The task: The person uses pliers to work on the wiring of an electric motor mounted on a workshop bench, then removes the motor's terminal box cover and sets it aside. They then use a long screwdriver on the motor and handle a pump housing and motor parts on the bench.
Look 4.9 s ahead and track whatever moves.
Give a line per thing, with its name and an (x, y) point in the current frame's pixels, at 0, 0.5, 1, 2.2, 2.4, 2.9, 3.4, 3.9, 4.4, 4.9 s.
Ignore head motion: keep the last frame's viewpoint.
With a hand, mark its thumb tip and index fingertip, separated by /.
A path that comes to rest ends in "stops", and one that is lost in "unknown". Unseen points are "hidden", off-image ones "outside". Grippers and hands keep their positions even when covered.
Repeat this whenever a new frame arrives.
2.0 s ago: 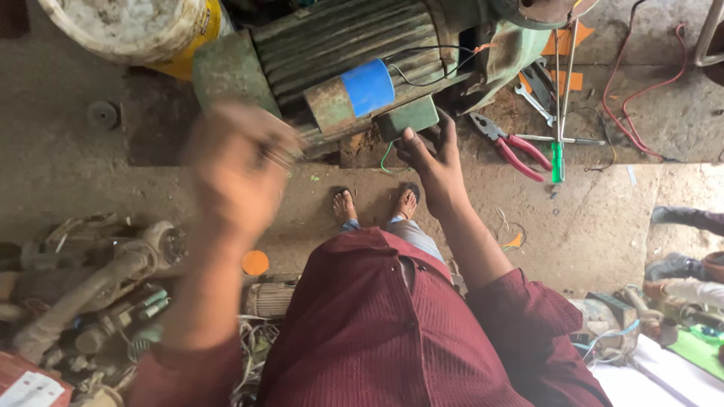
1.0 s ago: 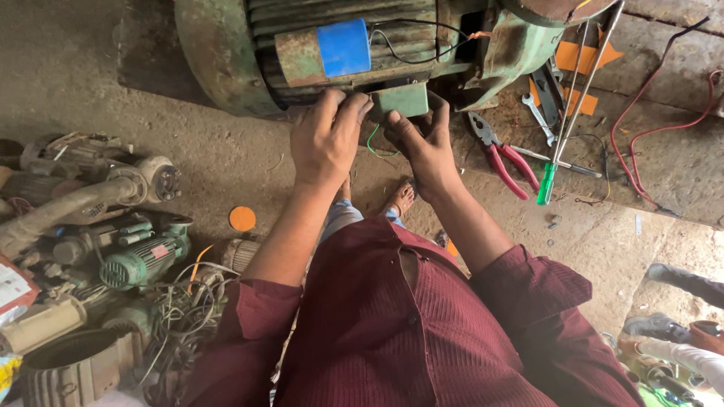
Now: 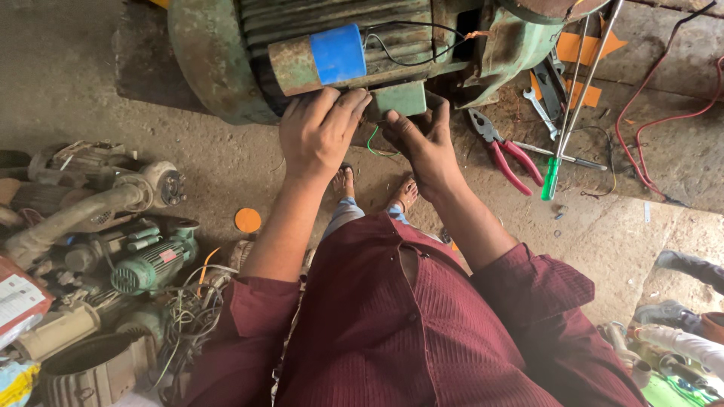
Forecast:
long green-handled screwdriver: (568, 115) (568, 115) (568, 115) (569, 104) (583, 119) (433, 207) (422, 205) (434, 205) (419, 200) (419, 203)
right hand: (395, 117)/(415, 95) (394, 116)/(415, 96) (393, 113)/(414, 94) (536, 178)/(558, 142) (568, 175)/(589, 156) (462, 300)/(470, 276) (451, 301)/(462, 274) (475, 298)/(481, 270) (452, 300)/(463, 275) (448, 305)/(458, 278)

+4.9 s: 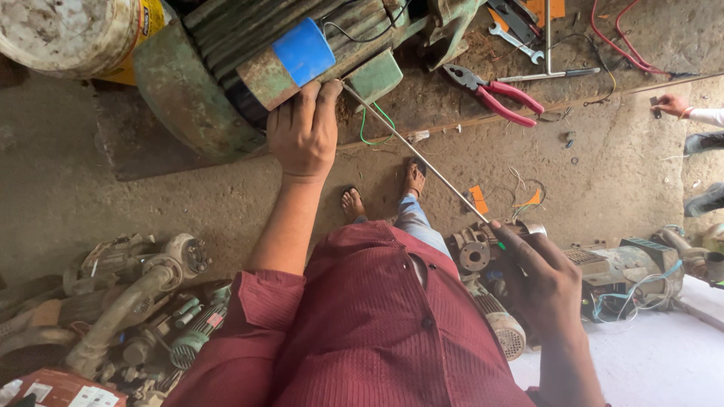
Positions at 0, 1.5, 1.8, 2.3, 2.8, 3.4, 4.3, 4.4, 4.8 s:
long green-handled screwdriver: (430, 167) (415, 172) (414, 171) (410, 182) (413, 184) (406, 178) (407, 191) stops
left hand: (331, 89)/(330, 79) (334, 86)/(329, 85) (335, 87)/(329, 84) (334, 87)/(329, 82) (341, 94)/(335, 88) (355, 118)/(346, 110) (399, 160)/(406, 160) (404, 156)/(407, 156) (398, 155)/(413, 152)
right hand: (496, 254)/(496, 224) (469, 254)/(472, 231) (469, 252)/(468, 228) (457, 260)/(460, 234) (457, 259)/(459, 235) (444, 254)/(449, 232) (446, 268)/(454, 241) (451, 270)/(455, 245) (462, 265)/(449, 247)

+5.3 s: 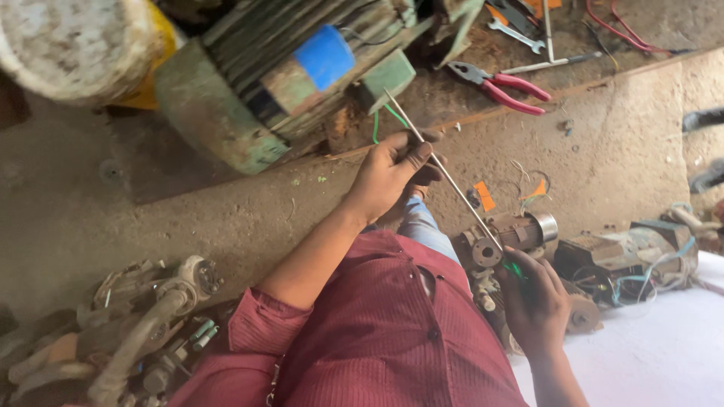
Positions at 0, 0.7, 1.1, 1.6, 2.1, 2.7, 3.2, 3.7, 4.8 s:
long green-handled screwdriver: (450, 183) (484, 173) (491, 156) (450, 162) (448, 161) (442, 158) (434, 164) stops
left hand: (426, 149)/(437, 142) (463, 142)/(467, 135) (462, 122)/(463, 110) (409, 118)/(401, 108) (402, 118)/(398, 111) (401, 118)/(400, 113) (429, 137)/(437, 128) (427, 137)/(430, 138) (415, 129)/(419, 130)
right hand: (501, 270)/(510, 249) (525, 244)/(530, 226) (544, 226)/(543, 199) (502, 226)/(499, 199) (500, 218)/(501, 193) (499, 221)/(500, 197) (496, 220)/(477, 219) (491, 229)/(484, 213) (491, 227)/(481, 214)

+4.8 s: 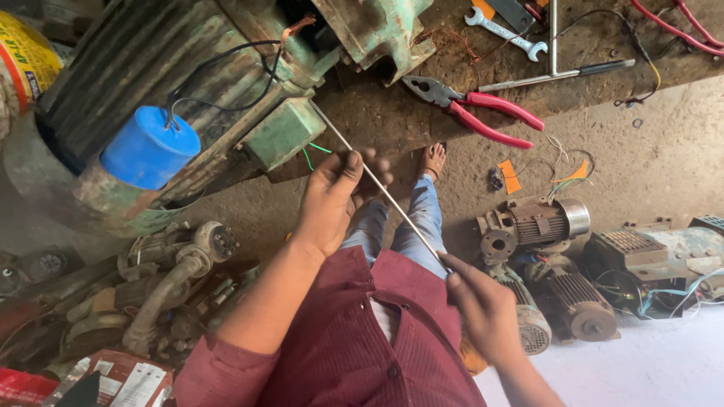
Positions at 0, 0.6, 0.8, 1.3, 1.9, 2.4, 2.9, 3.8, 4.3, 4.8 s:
long green-handled screwdriver: (390, 199) (389, 196) (391, 197) (337, 267) (308, 285) (324, 270) (332, 264) (359, 261) (496, 209) (626, 72)
left hand: (358, 162)/(369, 158) (353, 151)/(361, 134) (361, 144)/(368, 132) (313, 167)/(326, 163) (299, 154)/(313, 156) (308, 153)/(322, 163) (322, 184)/(347, 180) (323, 195)/(329, 171) (319, 181)/(300, 155) (331, 167)/(337, 150)
right hand: (453, 277)/(448, 254) (441, 276)/(439, 252) (436, 275)/(443, 244) (433, 343)/(436, 315) (404, 356)/(397, 334) (415, 337)/(426, 303) (419, 326)/(422, 297) (432, 331)/(445, 311) (514, 282)/(533, 254) (623, 161)/(645, 124)

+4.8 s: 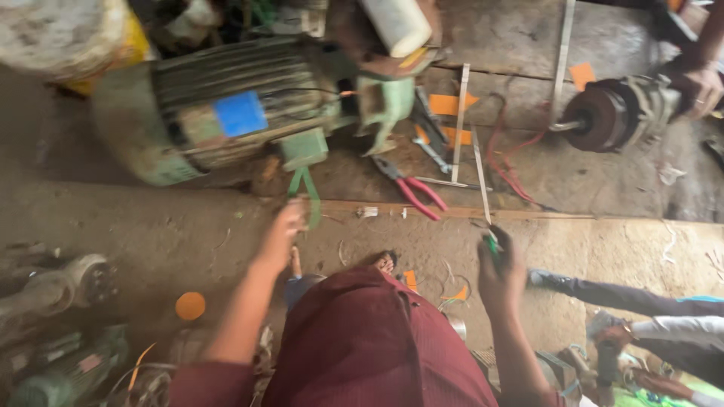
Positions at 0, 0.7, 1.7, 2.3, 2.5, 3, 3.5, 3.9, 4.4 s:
long green-handled screwdriver: (483, 187) (440, 132) (461, 136) stops
metal hammer: hidden (430, 37) (489, 45) (644, 111) (615, 62) (575, 21) outside outside outside
L-shaped steel socket wrench: (562, 59) (562, 59) (562, 59) (562, 59) (555, 57) (505, 71) (507, 68) (512, 67) (506, 72)
pump rotor assembly with impeller: (636, 110) (636, 110) (636, 110) (637, 106) (607, 115) stops
left hand: (292, 212)/(300, 201) (370, 216)/(371, 211) (497, 58)/(498, 42) (666, 89)/(643, 86) (578, 54)/(542, 33) (520, 62)/(503, 73) (515, 58)/(506, 71) (521, 59)/(509, 69) (511, 66)/(502, 73)
right hand: (482, 245)/(493, 227) (431, 199)/(430, 162) (628, 164)/(653, 126) (637, 101)/(649, 63) (626, 79)/(627, 58) (582, 32)/(579, 11) (614, 20)/outside outside outside

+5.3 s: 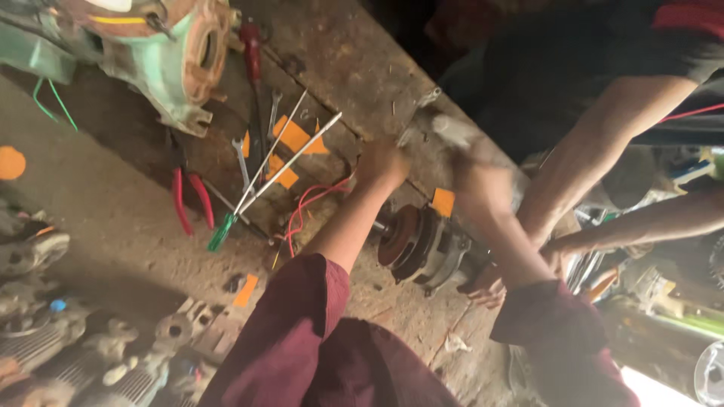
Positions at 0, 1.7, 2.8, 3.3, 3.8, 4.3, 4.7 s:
metal hammer: (466, 145) (387, 153) hidden hidden hidden hidden hidden
L-shaped steel socket wrench: (396, 150) (331, 141) hidden hidden hidden (297, 221) (297, 221)
pump rotor assembly with impeller: (433, 250) (433, 250) hidden hidden hidden (394, 264) (418, 271)
left hand: (394, 153)/(389, 149) (306, 201)/(316, 183) unknown
right hand: (456, 165)/(469, 162) (420, 344)/(423, 328) outside outside outside outside outside

